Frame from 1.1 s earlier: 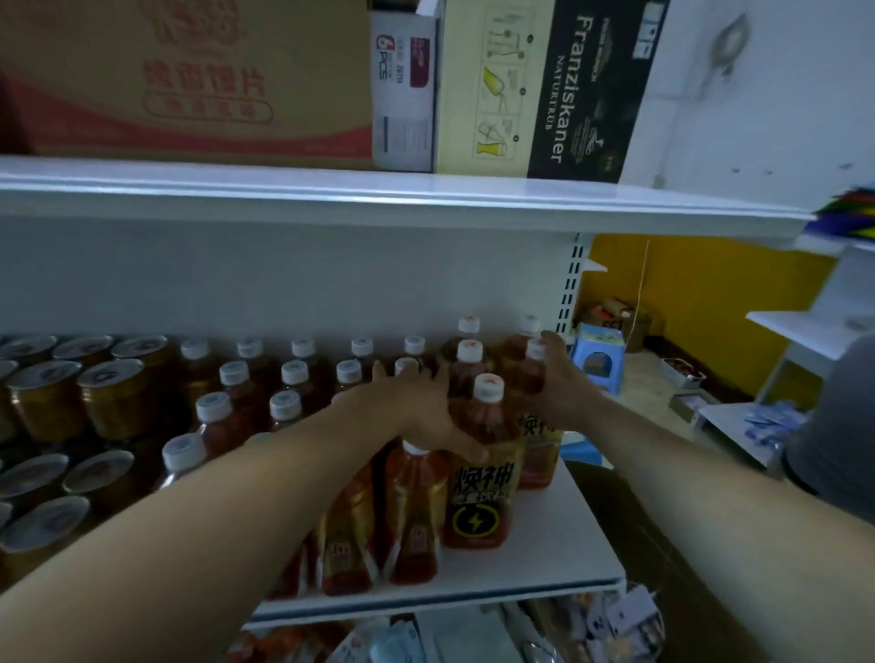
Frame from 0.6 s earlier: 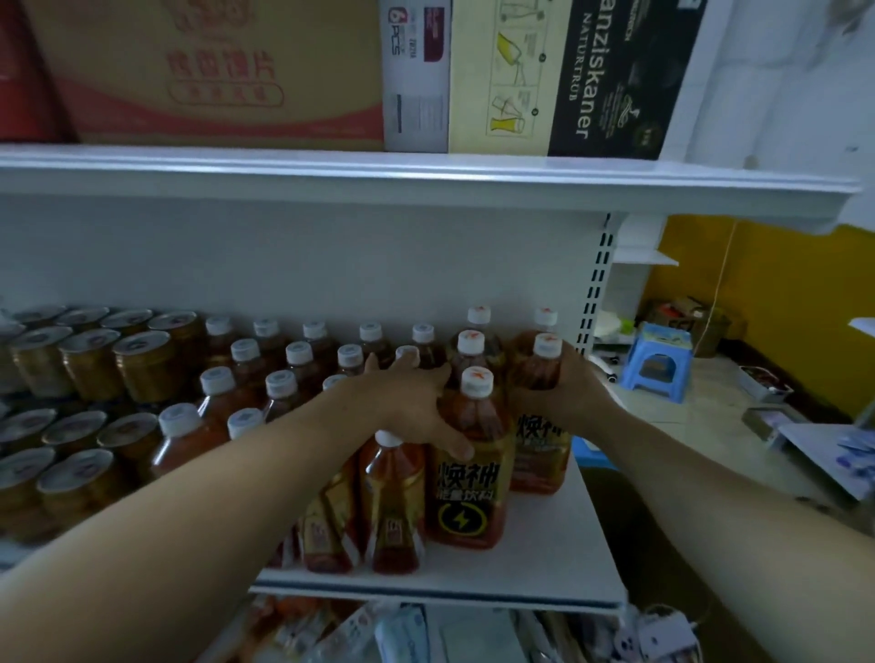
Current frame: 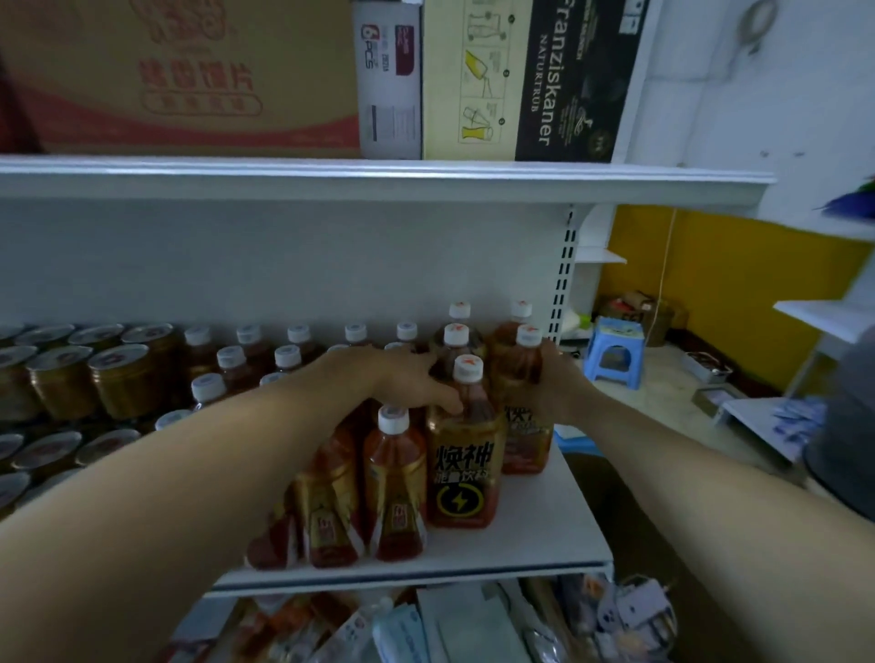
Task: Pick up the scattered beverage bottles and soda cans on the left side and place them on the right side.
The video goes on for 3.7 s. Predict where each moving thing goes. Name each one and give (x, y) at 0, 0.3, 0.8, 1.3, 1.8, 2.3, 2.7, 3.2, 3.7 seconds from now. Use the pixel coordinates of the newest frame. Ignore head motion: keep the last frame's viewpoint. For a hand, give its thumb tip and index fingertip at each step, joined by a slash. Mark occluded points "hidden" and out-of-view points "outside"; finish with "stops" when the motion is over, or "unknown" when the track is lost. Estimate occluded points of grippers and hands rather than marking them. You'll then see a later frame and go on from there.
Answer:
large amber energy drink bottle: (453, 358) (453, 358) (453, 358) (454, 357) (465, 356) (477, 354) stops
left hand: (462, 411)/(444, 372) (442, 376)/(448, 365) (464, 352)/(464, 346) (468, 341)/(470, 324) (480, 341)/(481, 322) (464, 329)/(470, 345) (489, 390)/(485, 367) (484, 416)/(476, 369) (476, 424)/(462, 375)
right hand: (496, 398)/(507, 351) (493, 384)/(495, 357) (504, 376)/(504, 346) (509, 374)/(505, 341) (522, 374)/(520, 359) (509, 383)/(524, 339) (504, 389)/(511, 340) (502, 389)/(512, 335) (504, 363)/(529, 313)

